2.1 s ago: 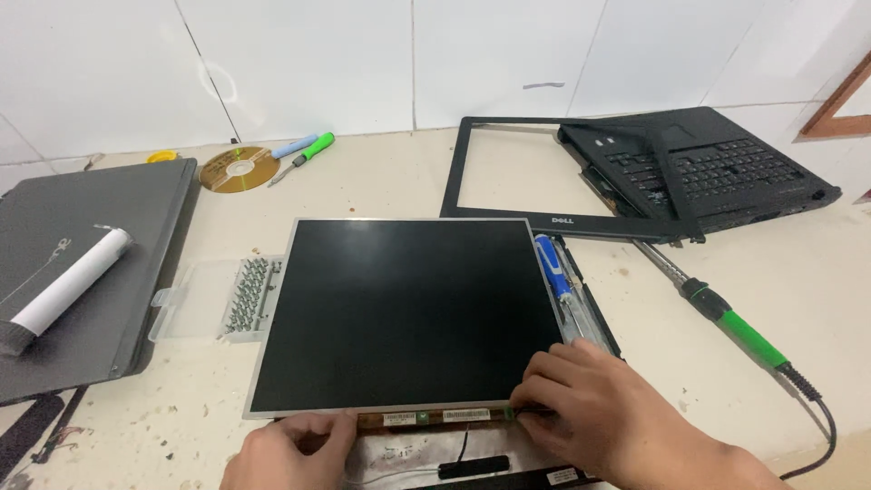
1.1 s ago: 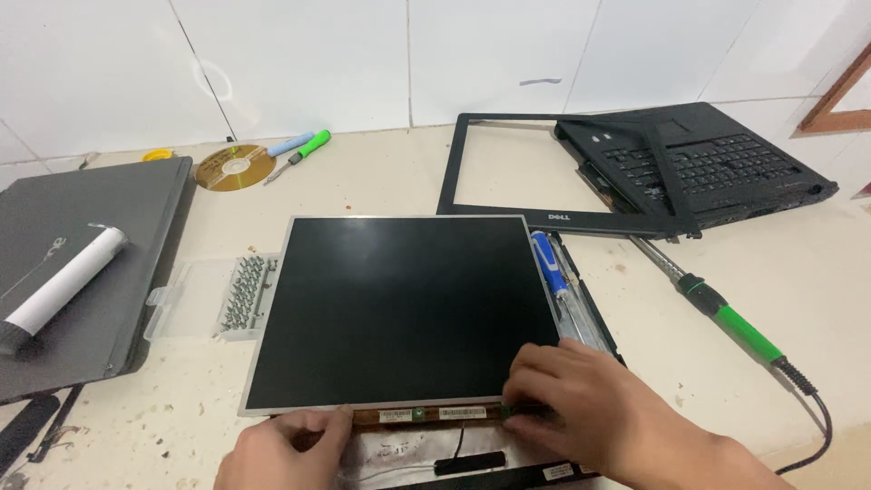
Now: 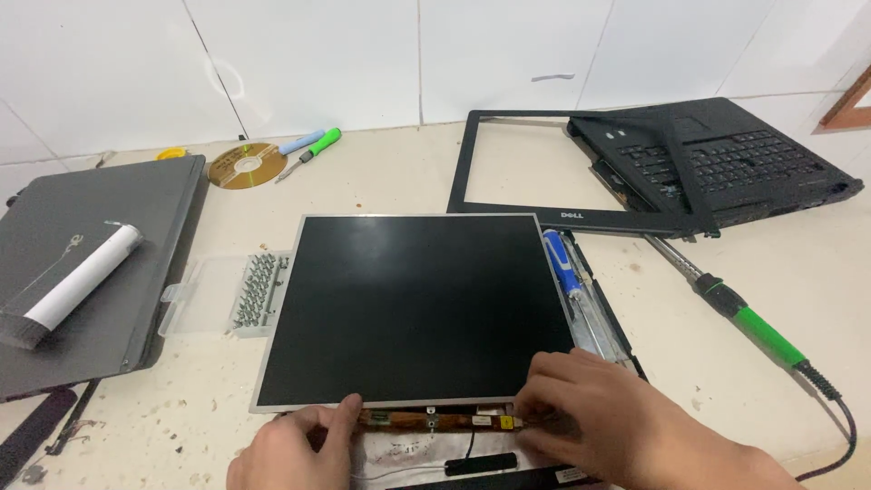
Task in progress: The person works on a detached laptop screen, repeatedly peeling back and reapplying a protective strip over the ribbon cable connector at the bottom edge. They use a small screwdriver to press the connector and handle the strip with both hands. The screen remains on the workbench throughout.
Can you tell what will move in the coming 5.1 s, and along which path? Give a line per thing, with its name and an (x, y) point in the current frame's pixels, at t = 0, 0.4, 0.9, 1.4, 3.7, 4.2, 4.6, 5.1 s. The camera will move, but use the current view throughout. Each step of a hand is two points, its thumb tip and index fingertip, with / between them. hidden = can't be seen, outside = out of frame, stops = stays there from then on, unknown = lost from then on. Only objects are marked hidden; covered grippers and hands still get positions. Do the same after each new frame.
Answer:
narrow amber circuit board strip with white labels: (433, 422) (431, 425) (430, 420) (434, 405) hidden (444, 441) (435, 435) (441, 431)
left hand: (358, 396)/(352, 430) (352, 414)/(351, 426) (352, 417)/(352, 430) (358, 398)/(356, 439) unknown
right hand: (515, 436)/(519, 421) (519, 435)/(531, 428) (520, 421)/(527, 424) (523, 415)/(526, 419) unknown

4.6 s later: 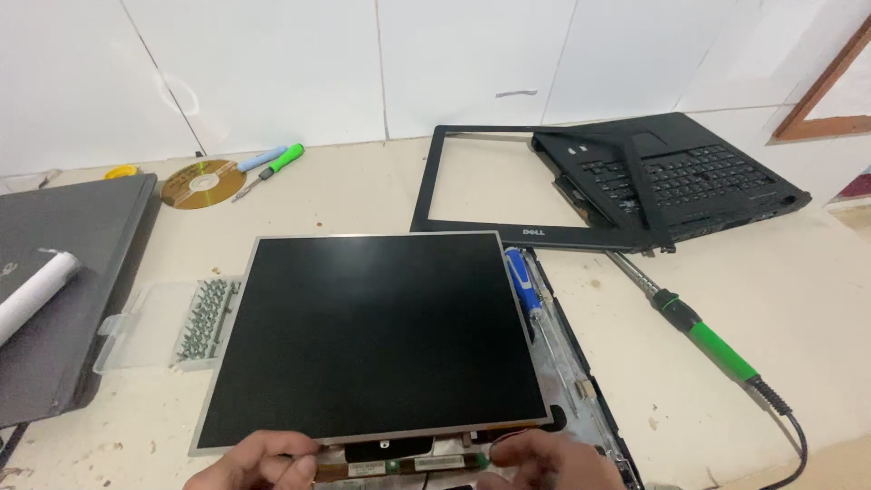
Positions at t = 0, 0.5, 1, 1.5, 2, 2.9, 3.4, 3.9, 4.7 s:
narrow amber circuit board strip with white labels: (395, 465) (399, 462) (395, 457) (390, 452) (387, 451) (388, 442) (387, 440) (386, 438) (379, 444)
right hand: (482, 473)/(493, 451) (480, 467)/(492, 443) (474, 459)/(483, 439) (468, 450)/(456, 421) (452, 456)/(442, 435) (480, 458)/(478, 416) (464, 449)/(457, 426) (458, 448)/(457, 431) (426, 459)/(429, 434)

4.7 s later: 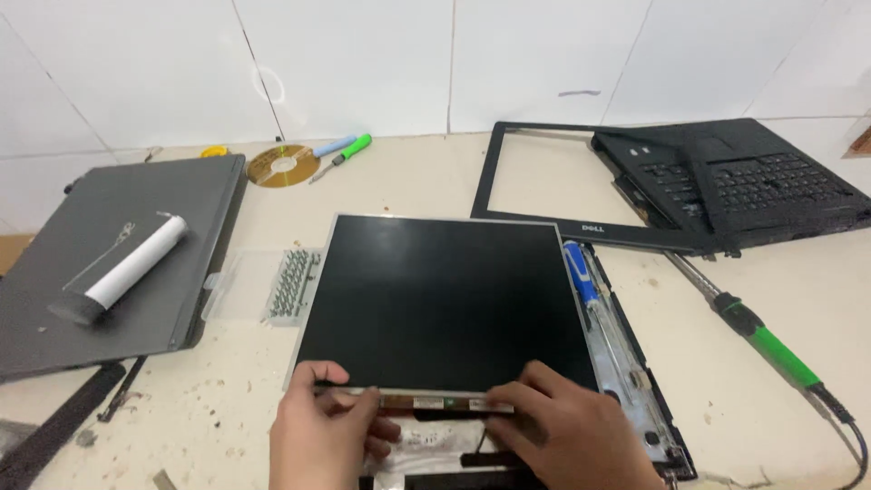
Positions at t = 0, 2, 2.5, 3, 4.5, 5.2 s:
right hand: (488, 421)/(491, 399) (237, 415)/(236, 409) (239, 381)/(231, 387) (388, 395)/(384, 401) (379, 381)/(382, 394) (381, 386)/(381, 397)

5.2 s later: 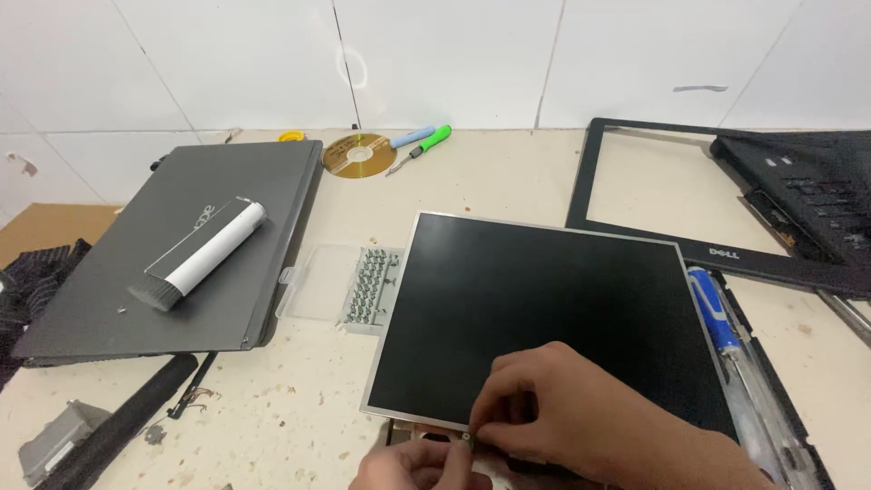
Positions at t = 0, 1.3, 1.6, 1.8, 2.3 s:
narrow amber circuit board strip with white labels: (542, 467) hidden (560, 469) (558, 466) (556, 461)
right hand: (477, 424)/(477, 436) (469, 421)/(467, 424) (470, 434)/(469, 437) (483, 426)/(483, 430) (498, 423)/(497, 430)

